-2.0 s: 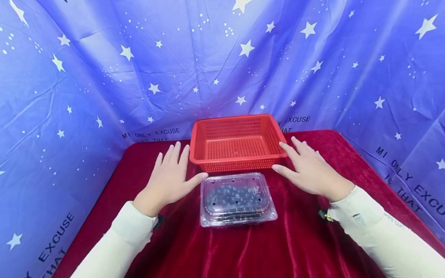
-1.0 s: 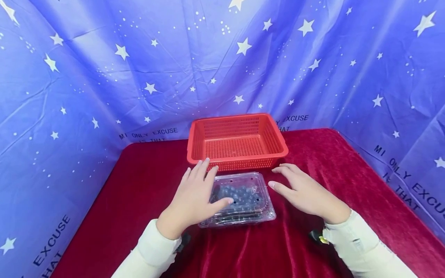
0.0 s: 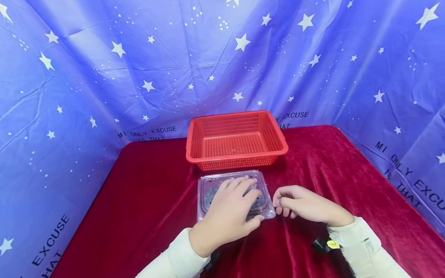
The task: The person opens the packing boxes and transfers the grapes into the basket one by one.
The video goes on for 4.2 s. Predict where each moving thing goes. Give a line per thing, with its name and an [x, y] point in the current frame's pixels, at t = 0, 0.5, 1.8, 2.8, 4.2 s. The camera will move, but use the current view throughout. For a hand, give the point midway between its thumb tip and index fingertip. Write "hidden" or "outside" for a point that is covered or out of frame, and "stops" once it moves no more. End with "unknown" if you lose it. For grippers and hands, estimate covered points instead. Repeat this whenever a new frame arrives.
left hand: [267, 206] [274, 216] [275, 217] [250, 218] [206, 222]
right hand: [284, 206] [285, 215] [284, 219] stops

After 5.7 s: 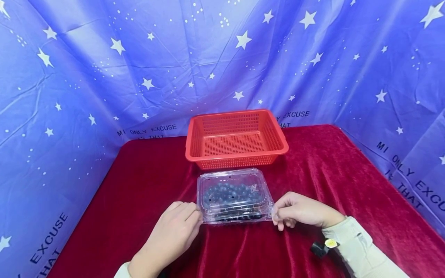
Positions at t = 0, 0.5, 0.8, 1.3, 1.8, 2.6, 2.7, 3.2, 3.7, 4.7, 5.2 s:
clear plastic clamshell box: [234, 196] [233, 196] [234, 196] [234, 196] [234, 196] [234, 195] [234, 195] [234, 191] [234, 186] [233, 183] [233, 181]
left hand: [205, 218] [206, 218] [205, 218] [203, 213] [202, 205] [199, 190] [199, 187] [195, 171] [194, 157] [195, 150] [196, 150]
right hand: [283, 222] [283, 222] [284, 222] [283, 222] [286, 219] [273, 200] [271, 199] [263, 191] [259, 185] [259, 191] [261, 191]

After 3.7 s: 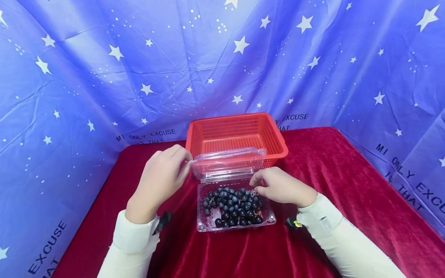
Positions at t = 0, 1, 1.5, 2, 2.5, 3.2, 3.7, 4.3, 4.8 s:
dusty blue-black grape bunch: [230, 198] [230, 198] [230, 196] [229, 196] [228, 196] [230, 195] [231, 193] [234, 192] [240, 188]
right hand: [259, 189] [259, 195] [261, 195] [261, 195] [257, 192] [258, 187] [257, 183] [258, 179] [262, 175]

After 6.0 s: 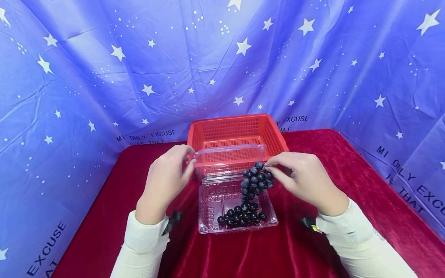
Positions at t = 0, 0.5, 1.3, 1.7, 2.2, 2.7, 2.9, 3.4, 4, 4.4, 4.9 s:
dusty blue-black grape bunch: [256, 181] [263, 176] [275, 168] [279, 162] [283, 150] [284, 138] [284, 134] [281, 127] [271, 130] [266, 134] [260, 139]
right hand: [273, 168] [281, 163] [296, 154] [303, 147] [305, 132] [307, 119] [306, 115] [301, 106] [289, 113] [281, 119] [272, 126]

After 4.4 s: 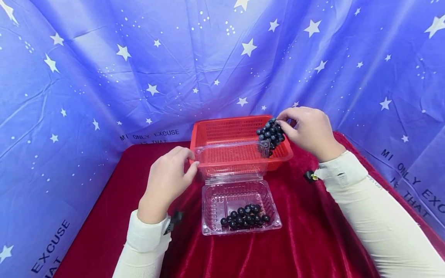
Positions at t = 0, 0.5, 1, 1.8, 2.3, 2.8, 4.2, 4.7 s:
dusty blue-black grape bunch: [270, 136] [265, 140] [259, 147] [255, 152] stops
right hand: [286, 120] [277, 127] [272, 134] [273, 144] [275, 150] [275, 151] [279, 156] [280, 161]

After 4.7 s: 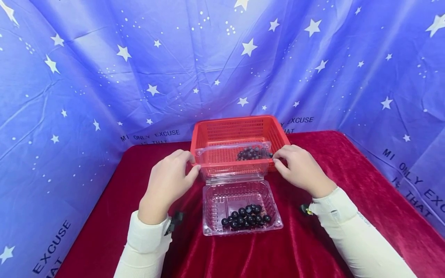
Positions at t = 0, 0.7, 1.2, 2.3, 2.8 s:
glossy black grape bunch: [246, 219] [246, 219] [246, 219] [273, 179] [265, 141]
left hand: [200, 167] [201, 167] [202, 169] [210, 165] [208, 166]
right hand: [281, 161] [283, 179] [272, 209] [290, 177] [285, 131]

